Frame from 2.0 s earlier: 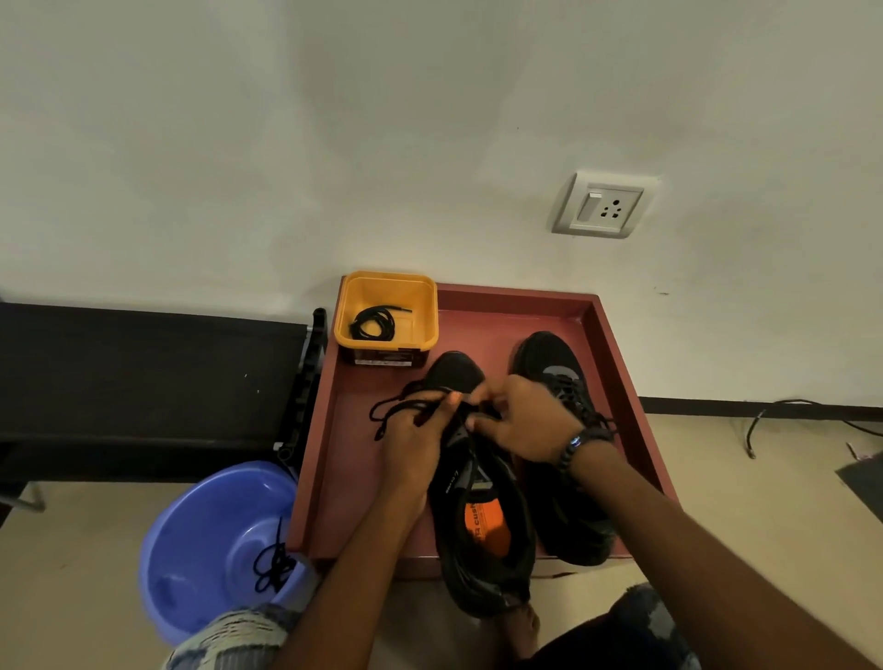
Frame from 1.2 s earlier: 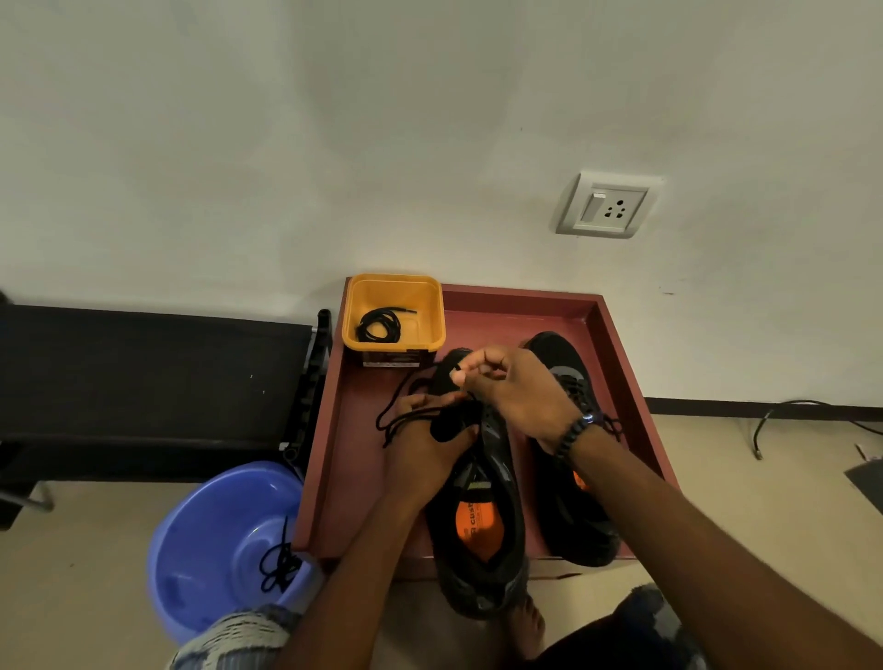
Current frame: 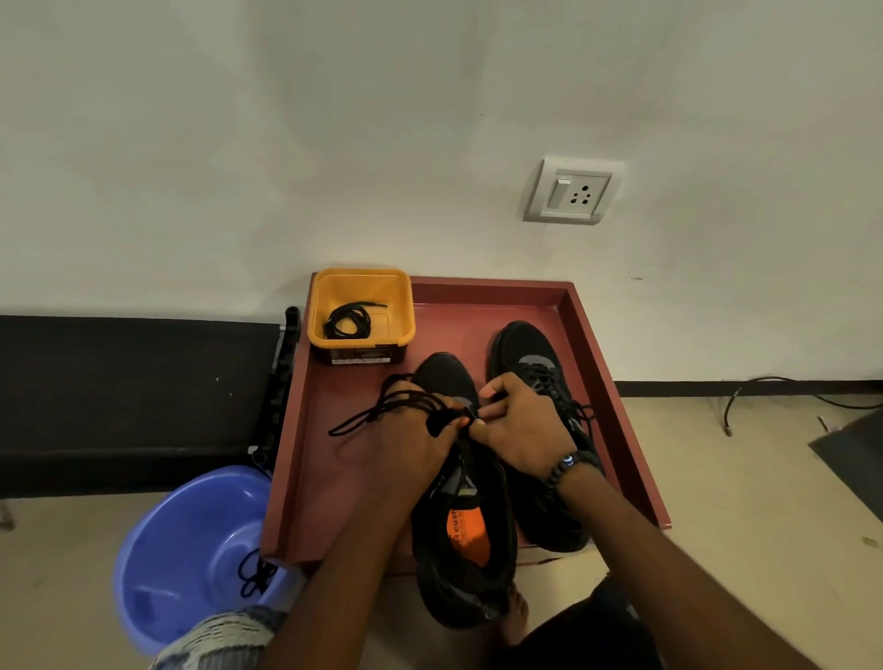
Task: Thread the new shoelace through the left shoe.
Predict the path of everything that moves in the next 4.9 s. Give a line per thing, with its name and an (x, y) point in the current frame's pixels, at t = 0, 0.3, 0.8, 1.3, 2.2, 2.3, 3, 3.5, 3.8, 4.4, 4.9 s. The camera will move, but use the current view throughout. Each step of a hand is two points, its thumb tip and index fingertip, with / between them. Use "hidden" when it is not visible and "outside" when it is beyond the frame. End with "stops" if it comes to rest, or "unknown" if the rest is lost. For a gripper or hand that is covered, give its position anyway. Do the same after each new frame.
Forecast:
black left sneaker with orange insole: (461, 493) (470, 495) (454, 489) (452, 486) (447, 487) stops
old black shoelace: (396, 402) (403, 403) (356, 400) (356, 392) (348, 400) (344, 403) (317, 422) (332, 418) (341, 449) (375, 416) (335, 448)
left hand: (460, 417)/(457, 401) (457, 409)/(447, 401) (410, 379)/(414, 383) (401, 393)/(413, 390) (398, 436)/(395, 438) (352, 417)/(359, 423) (415, 416)/(401, 377) (389, 438)/(392, 442) (292, 483)/(286, 478) (363, 432)/(368, 448) (415, 424)/(404, 425)
right hand: (466, 424)/(482, 396) (477, 421)/(481, 402) (460, 412)/(463, 391) (487, 359)/(483, 366) (423, 450)/(443, 389) (423, 449)/(445, 389) (424, 451)/(448, 392) (424, 451)/(450, 392) (423, 450)/(451, 390) (425, 448)/(452, 389) (433, 445)/(456, 404)

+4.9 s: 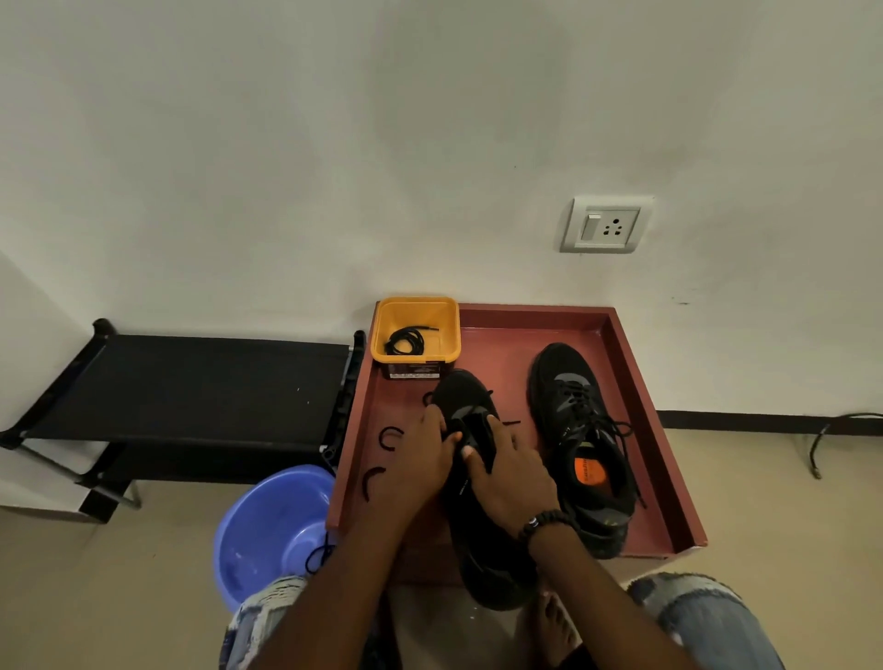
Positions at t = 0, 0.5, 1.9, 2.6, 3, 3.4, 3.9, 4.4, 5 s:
old black shoelace: (388, 443) (386, 468) (393, 471) (401, 477) (412, 459) (389, 453) (388, 461) (398, 337) (359, 453)
left hand: (455, 428)/(446, 430) (371, 453)/(361, 455) (369, 481)/(366, 482) (411, 430)/(406, 456) (410, 461)/(419, 452) (383, 480)/(383, 451) (378, 450)/(377, 439) (345, 353)/(362, 376) (376, 326)/(382, 366)
right hand: (469, 446)/(492, 413) (486, 439)/(495, 413) (485, 442)/(495, 413) (486, 443)/(496, 413) (501, 440)/(513, 405) (396, 465)/(393, 428) (383, 453)/(385, 461) (436, 313)/(434, 314) (369, 350)/(363, 327)

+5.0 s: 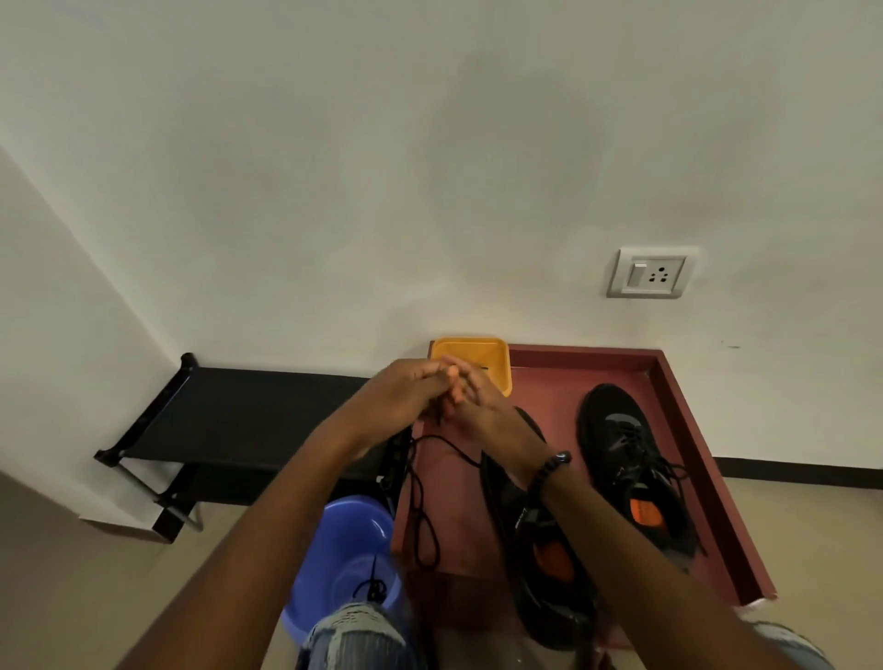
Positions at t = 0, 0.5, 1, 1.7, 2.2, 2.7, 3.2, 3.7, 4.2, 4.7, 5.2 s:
old black shoelace: (419, 483) (440, 474) (430, 498) (363, 471) (314, 500) (345, 540) (359, 581) stops
left hand: (451, 366)/(456, 402) (411, 448)/(426, 458) (382, 482)/(392, 488) (313, 417)/(343, 423) (290, 484)/(297, 498) (308, 543)/(307, 536) (395, 423)/(398, 416) unknown
right hand: (441, 387)/(434, 366) (444, 414)/(439, 424) (439, 512)/(437, 440) (309, 438)/(311, 432) (273, 527)/(270, 470) (321, 546)/(312, 523) (391, 412)/(384, 409) unknown

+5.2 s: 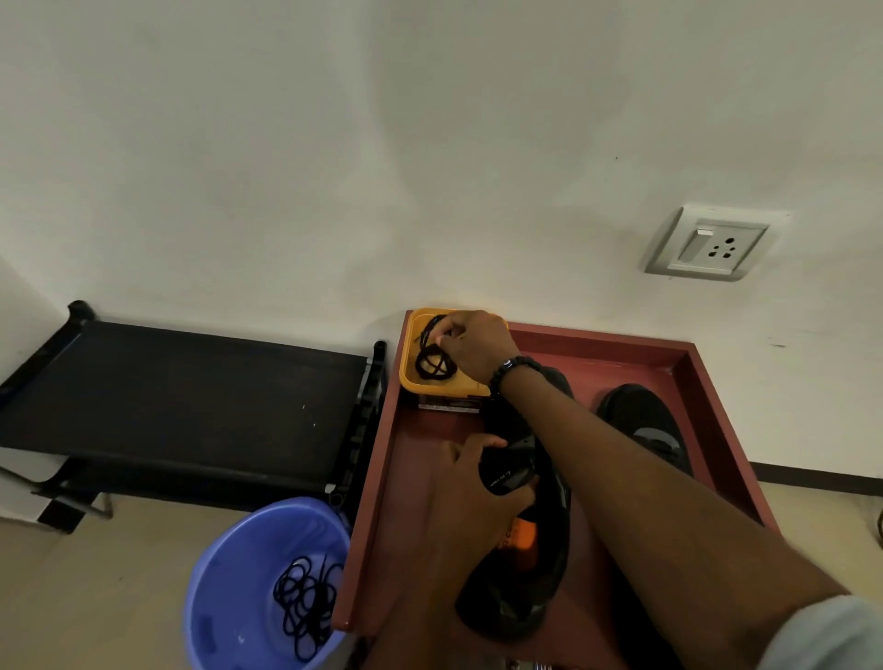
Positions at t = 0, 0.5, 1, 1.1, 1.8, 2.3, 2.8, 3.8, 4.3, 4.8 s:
new black shoelace: hidden hidden (504, 423) (508, 424) (551, 494) (617, 529) (650, 522) (557, 383) (573, 407) (584, 416)

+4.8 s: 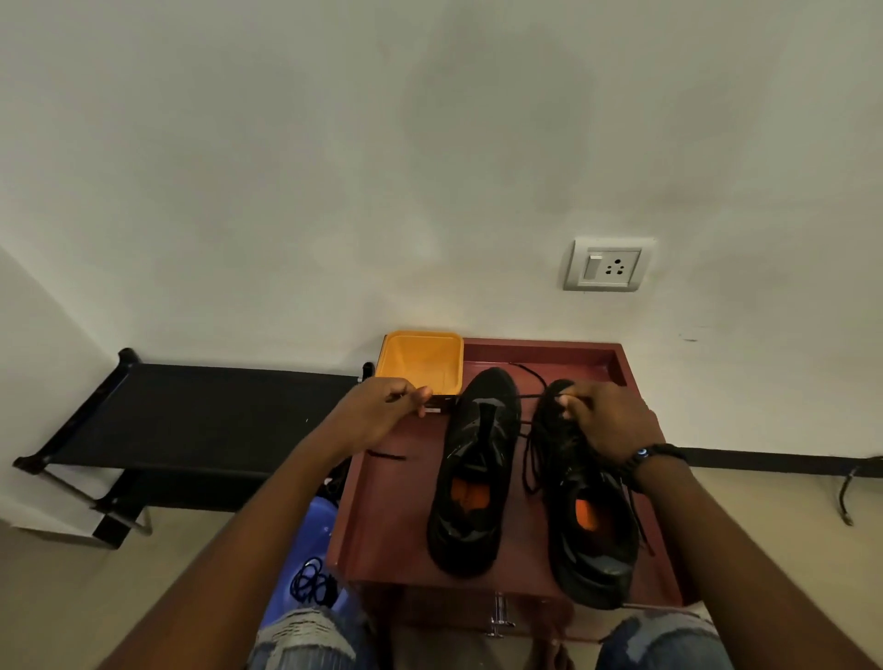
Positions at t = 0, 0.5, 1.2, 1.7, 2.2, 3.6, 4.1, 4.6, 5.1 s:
black left sneaker with orange insole: (473, 470) (473, 470) (484, 469) (488, 468) (487, 467) (475, 477) (482, 498) stops
new black shoelace: (497, 397) (517, 412) (525, 450) (520, 443) (515, 442) (478, 425) (470, 416) (467, 434) (465, 435)
left hand: (428, 385)/(423, 418) (458, 389)/(457, 422) (484, 458)/(485, 438) (496, 450)/(489, 447) (494, 448)/(489, 444) (465, 456)/(467, 426) (473, 453)/(461, 425) (453, 428)/(457, 417) (456, 437)/(468, 424)
right hand: (564, 399)/(559, 404) (540, 411)/(536, 412) (528, 448)/(515, 441) (509, 454)/(502, 446) (509, 450)/(505, 444) (466, 408)/(468, 417) (468, 399)/(472, 425) (474, 424)/(471, 431) (479, 433)/(473, 442)

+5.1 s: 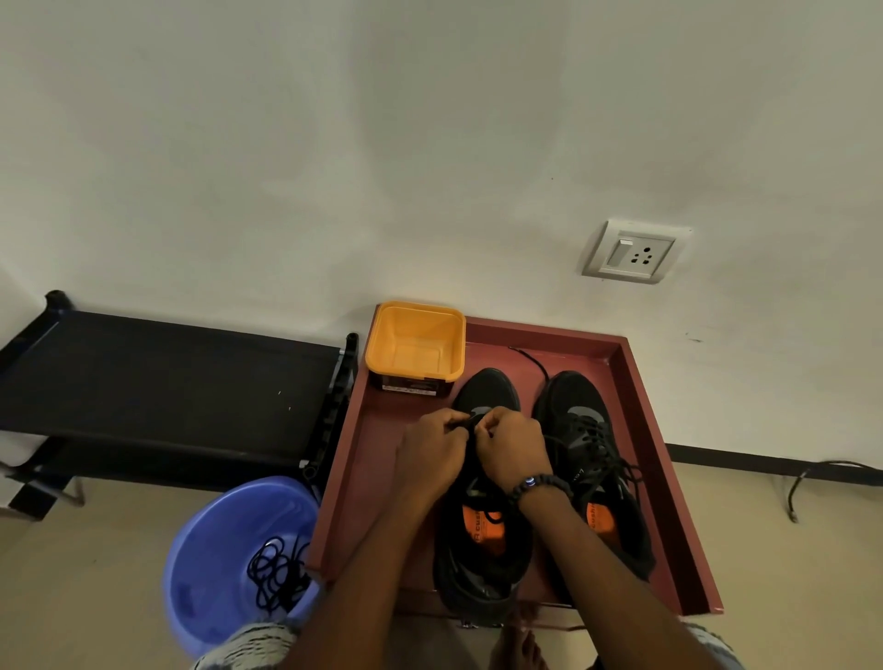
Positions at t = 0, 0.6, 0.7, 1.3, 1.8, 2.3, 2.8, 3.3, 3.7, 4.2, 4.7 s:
new black shoelace: (470, 427) (478, 434) (473, 434) (474, 449) (477, 455) (499, 459) (477, 421) (480, 419) (478, 416) (470, 406) (423, 415)
left hand: (461, 429)/(473, 414) (463, 433)/(478, 415) (461, 432)/(474, 415) (463, 435)/(473, 413) (478, 426)/(469, 409) (488, 410)/(481, 409) (467, 404)/(473, 405) (478, 410)/(472, 405) (461, 402)/(472, 402) (448, 390)/(453, 390) (361, 358)/(363, 353)
right hand: (485, 425)/(479, 435) (490, 425)/(486, 431) (480, 428)/(480, 434) (483, 428)/(474, 430) (484, 427)/(476, 431) (502, 431)/(496, 437) (486, 410)/(483, 419) (486, 418)/(476, 412) (494, 411)/(510, 407) (489, 409)/(495, 407) (464, 416)/(464, 387)

